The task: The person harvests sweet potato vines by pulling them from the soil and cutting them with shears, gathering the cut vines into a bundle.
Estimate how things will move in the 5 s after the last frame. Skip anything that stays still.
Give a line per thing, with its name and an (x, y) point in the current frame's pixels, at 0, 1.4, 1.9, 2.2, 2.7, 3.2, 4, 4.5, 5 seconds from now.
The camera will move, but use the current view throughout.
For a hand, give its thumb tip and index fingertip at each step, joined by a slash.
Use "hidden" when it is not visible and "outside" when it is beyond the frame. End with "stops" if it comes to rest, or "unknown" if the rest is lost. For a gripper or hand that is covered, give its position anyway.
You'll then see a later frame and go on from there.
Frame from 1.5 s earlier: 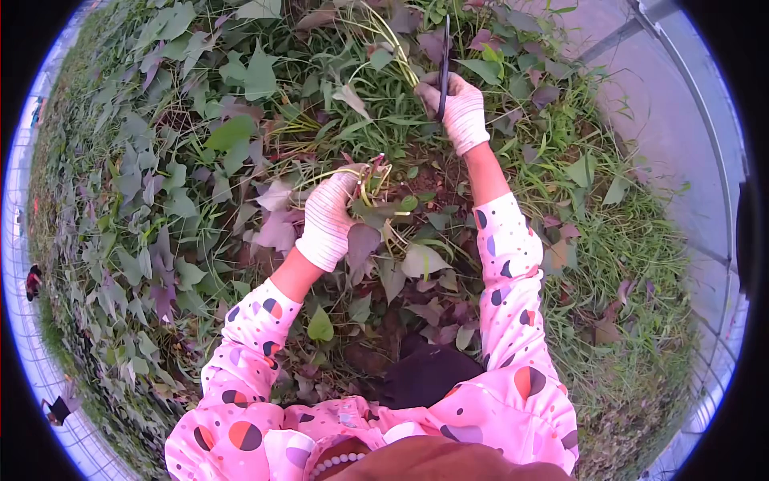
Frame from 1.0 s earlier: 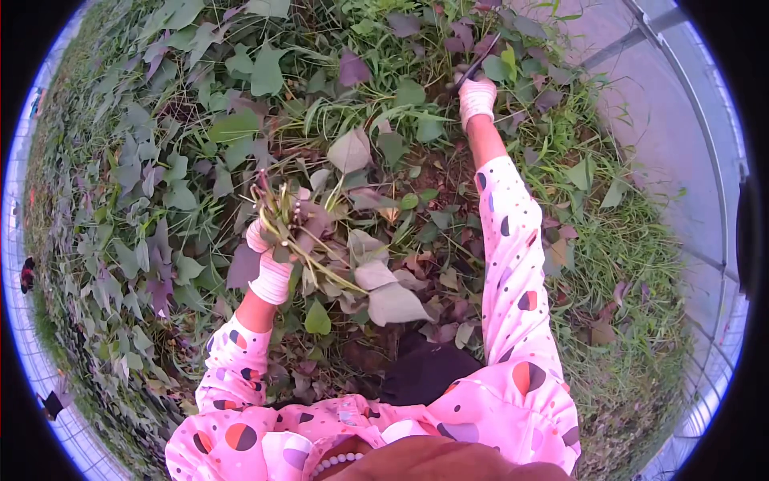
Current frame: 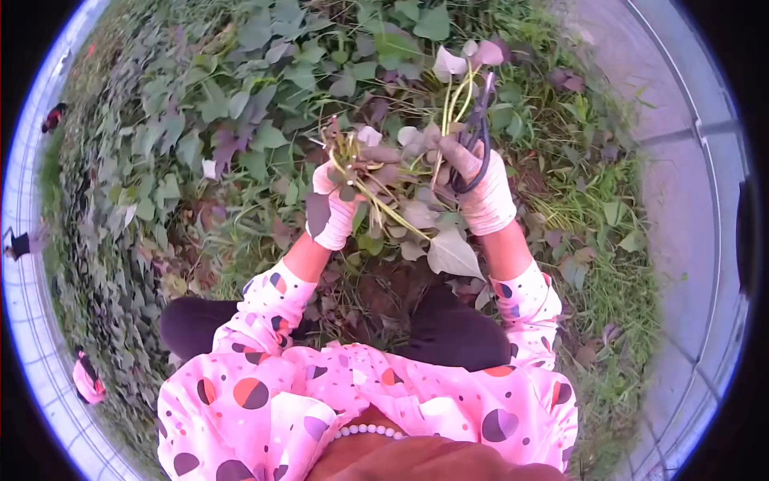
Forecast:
black shears: (477, 132) (174, 354) (158, 332) (160, 343) (162, 328) (171, 331) (181, 327) (159, 383) (184, 382)
bundle of sweet potato vines: (379, 186) (196, 391) (201, 380) (209, 366) (207, 370) (212, 333) (257, 361) (172, 398) (125, 326)
left hand: (378, 177)/(376, 157) (157, 380)/(156, 360) (169, 358)/(169, 339) (179, 325)/(182, 317) (189, 352)/(176, 325) (218, 303)/(194, 288) (252, 317)/(239, 301) (129, 374)/(123, 359) (120, 306)/(112, 297)
right hand: (446, 143)/(440, 145) (179, 370)/(173, 346) (157, 344)/(158, 330) (152, 351)/(152, 335) (154, 340)/(155, 322) (153, 333)/(152, 324) (176, 343)/(187, 316) (140, 379)/(136, 342) (160, 369)/(167, 316)

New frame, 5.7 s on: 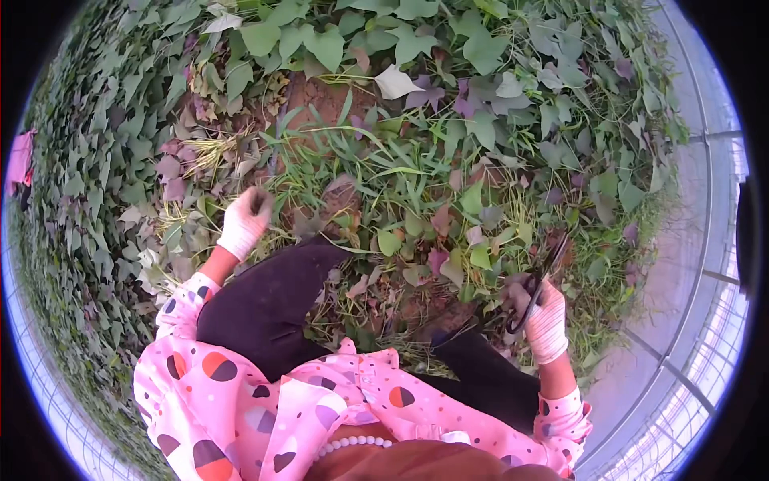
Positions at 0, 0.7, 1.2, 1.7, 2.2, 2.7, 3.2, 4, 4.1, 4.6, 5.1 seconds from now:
black shears: (537, 281) (477, 185) (512, 190) (552, 197) (594, 207) (595, 321) (618, 300) (540, 235) (570, 240) (550, 295) (534, 261)
left hand: (269, 210)/(264, 201) (340, 296)/(337, 294) (347, 303)/(343, 300) (320, 306)/(319, 303) (289, 226)/(296, 225) (278, 104)/(290, 108) (393, 3)/(417, 4) (462, 204)/(458, 182) (471, 212)/(468, 195) (532, 238)/(546, 243) (545, 213)/(553, 202)
right hand: (516, 284)/(514, 279) (477, 189)/(483, 182) (476, 183)/(475, 181) (477, 180)/(479, 176) (585, 214)/(588, 211) (584, 321)/(584, 317) (607, 294)/(603, 288) (538, 235)/(539, 243) (564, 237)/(561, 242) (550, 288)/(541, 282) (542, 245)/(516, 260)

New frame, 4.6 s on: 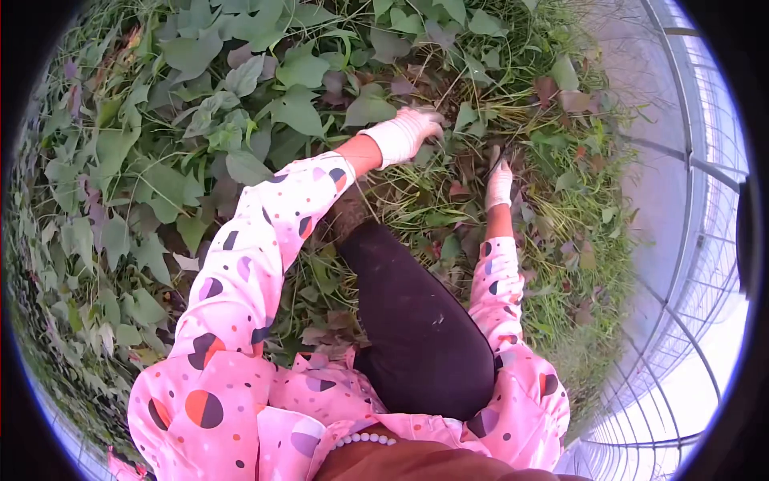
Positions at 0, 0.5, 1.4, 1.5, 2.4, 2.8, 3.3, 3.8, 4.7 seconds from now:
black shears: (501, 156) (454, 144) (435, 195) (440, 218) (445, 232) (282, 203) (235, 149) (212, 121) (177, 162)
bundle of sweet potato vines: hidden (415, 68) (233, 163) (246, 171) (112, 232) (130, 278) (111, 289) (172, 264) (166, 227)
left hand: (421, 135)/(437, 128) (419, 104)/(420, 88) (214, 128)/(222, 144) (247, 142)/(256, 156) (100, 213)/(110, 210) (122, 268)/(120, 263) (93, 277)/(96, 271) (173, 265)/(174, 247) (157, 205)/(157, 203)
right hand: (494, 151)/(486, 152) (448, 127)/(440, 155) (425, 206)/(430, 199) (429, 223)/(435, 215) (432, 228)/(439, 221) (285, 216)/(288, 197) (181, 136)/(183, 129) (198, 125)/(207, 129) (162, 176)/(175, 173)

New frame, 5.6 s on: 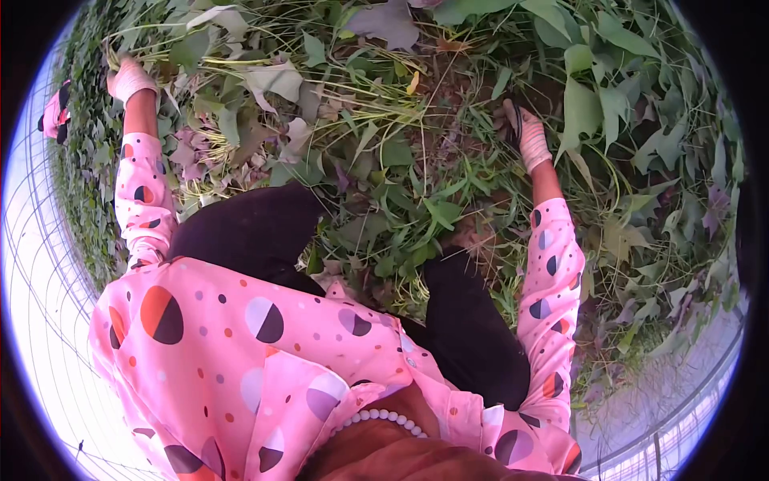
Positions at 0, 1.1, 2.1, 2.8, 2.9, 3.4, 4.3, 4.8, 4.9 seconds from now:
black shears: (515, 120) (453, 119) (435, 121) (478, 144) (478, 143) (517, 126) (559, 168) (543, 176) (555, 172)
bundle of sweet potato vines: (198, 75) (349, 100) (360, 107) (325, 103) (349, 116) (320, 121) (334, 89) (492, 143) (522, 154)
left hand: (135, 43)/(128, 50) (372, 98)/(368, 93) (377, 116)/(369, 110) (350, 105)/(346, 98) (369, 122)/(364, 112) (341, 136)/(343, 123) (278, 63)/(299, 44) (511, 121)/(523, 127) (544, 153)/(547, 156)
right hand: (503, 102)/(496, 115) (441, 109)/(443, 138) (412, 109)/(428, 133) (467, 132)/(467, 141) (469, 132)/(467, 140) (508, 131)/(515, 132) (549, 171)/(557, 166) (549, 175)/(556, 176) (554, 172)/(562, 170)

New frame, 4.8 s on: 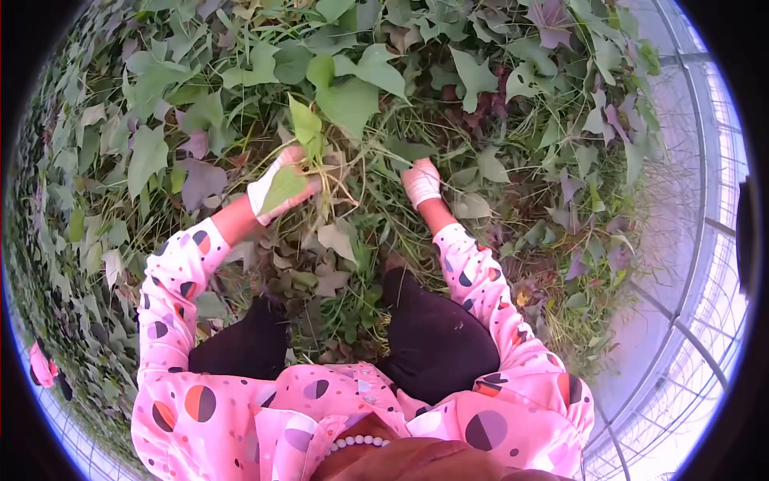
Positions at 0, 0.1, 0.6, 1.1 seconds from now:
black shears: (402, 160) (406, 149) (452, 121) (447, 110)
bundle of sweet potato vines: (315, 192) (352, 172) (374, 136) (385, 152)
left hand: (313, 165)/(325, 158) (366, 154)/(372, 153) (386, 105)/(387, 105) (403, 126)/(400, 125)
right hand: (405, 155)/(413, 148) (404, 151)/(411, 142) (447, 109)/(442, 117) (445, 90)/(435, 103)

